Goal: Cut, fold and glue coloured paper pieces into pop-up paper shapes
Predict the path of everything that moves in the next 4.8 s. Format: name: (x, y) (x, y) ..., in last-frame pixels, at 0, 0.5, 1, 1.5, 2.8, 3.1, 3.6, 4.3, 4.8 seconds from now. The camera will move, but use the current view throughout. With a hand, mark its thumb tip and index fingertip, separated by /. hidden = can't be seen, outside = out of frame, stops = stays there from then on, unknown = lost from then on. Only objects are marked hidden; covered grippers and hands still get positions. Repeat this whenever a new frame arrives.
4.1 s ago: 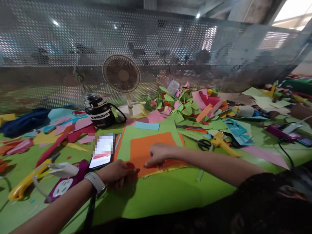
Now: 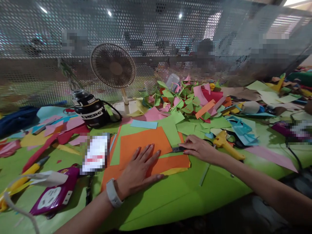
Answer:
orange paper sheet: (145, 144) (145, 143) (145, 143) (149, 142) stops
red and black utility knife: (180, 150) (178, 150) (174, 153) (174, 151) (167, 156) (166, 156) (161, 156) (157, 160) (150, 160)
right hand: (184, 151)/(178, 145) (181, 153)/(176, 146) (178, 155)/(175, 150) (179, 152)/(175, 148) (171, 158)/(167, 153) (172, 158)/(168, 153) (165, 158)/(162, 153) (162, 161)/(159, 157) (155, 164)/(153, 158)

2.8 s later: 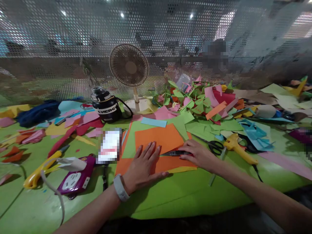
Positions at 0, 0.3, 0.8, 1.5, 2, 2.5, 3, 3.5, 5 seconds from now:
red and black utility knife: (177, 153) (176, 153) (171, 153) (167, 156) (161, 156) (154, 158) (183, 139) (199, 128) (199, 128)
left hand: (166, 175)/(161, 148) (152, 145)/(154, 139) (152, 144)/(150, 133) (153, 144)/(150, 133) (153, 144)/(150, 133) (153, 144)/(150, 133) (153, 147)/(151, 133) (150, 157)/(149, 137) (155, 160)/(153, 138)
right hand: (180, 156)/(176, 151) (181, 156)/(176, 151) (174, 156)/(170, 151) (171, 159)/(167, 154) (164, 161)/(161, 155) (153, 163)/(153, 158) (188, 144)/(184, 140) (183, 150)/(177, 142) (181, 141)/(178, 145)

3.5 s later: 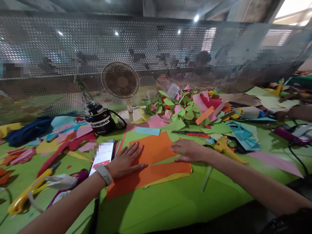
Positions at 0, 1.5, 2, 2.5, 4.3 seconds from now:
left hand: (144, 166)/(143, 146) (149, 170)/(146, 147) (150, 173)/(156, 171) (146, 161)/(144, 169) unknown
right hand: (176, 157)/(170, 149) (173, 147)/(170, 151) (173, 160)/(172, 161) (168, 164)/(161, 154) (163, 180)/(157, 159)

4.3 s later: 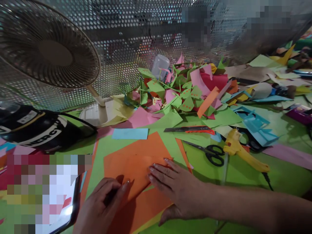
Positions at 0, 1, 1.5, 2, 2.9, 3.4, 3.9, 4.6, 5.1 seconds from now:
right hand: (159, 222)/(149, 179) (166, 161)/(161, 150) (162, 232)/(144, 188) (160, 222)/(145, 183) (163, 225)/(146, 182) (162, 223)/(146, 182) (163, 217)/(152, 172) (177, 196)/(170, 157) (136, 189)/(147, 175)

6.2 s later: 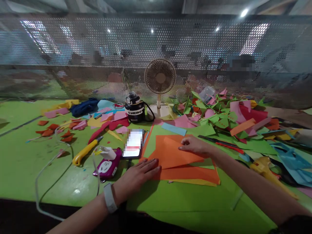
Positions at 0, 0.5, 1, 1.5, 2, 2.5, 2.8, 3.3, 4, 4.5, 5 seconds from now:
orange paper sheet: (175, 154) (176, 142) (175, 157) (175, 150) (171, 145) stops
left hand: (146, 175)/(163, 168) (164, 148)/(167, 144) (159, 164)/(168, 158) (163, 150)/(158, 156) (163, 148)/(157, 151) (162, 147)/(157, 149) (176, 161)/(178, 147) (179, 177)/(181, 154) stops
right hand: (177, 148)/(184, 150) (195, 140)/(193, 139) (192, 158)/(180, 152) (186, 151)/(190, 158) (183, 146)/(190, 153) (183, 149)/(190, 154) (183, 149)/(189, 154) (184, 150)/(189, 153) stops

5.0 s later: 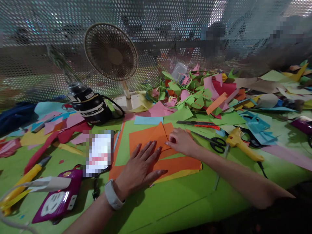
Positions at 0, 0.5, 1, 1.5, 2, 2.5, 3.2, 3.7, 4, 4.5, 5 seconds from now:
red and black utility knife: (198, 124) (198, 124) (198, 124) (198, 124) (198, 124) (198, 124) (198, 124) (198, 124) (193, 121) (181, 135) (181, 146)
left hand: (162, 174)/(163, 149) (163, 174)/(162, 149) (163, 174)/(163, 149) (141, 188)/(143, 157) (175, 150)/(160, 163) (156, 158)/(140, 171) (139, 164)/(118, 180) (163, 160)/(159, 141) (164, 168)/(161, 144) (166, 172)/(162, 147) unknown
right hand: (166, 143)/(172, 144) (162, 147)/(168, 148) (164, 154)/(172, 151) (168, 153)/(178, 149) (169, 152)/(176, 149) (168, 152)/(179, 150) (171, 152)/(180, 150) (204, 127)/(198, 124) (199, 125)/(194, 121) (185, 138)/(178, 130) (184, 148)/(177, 140)

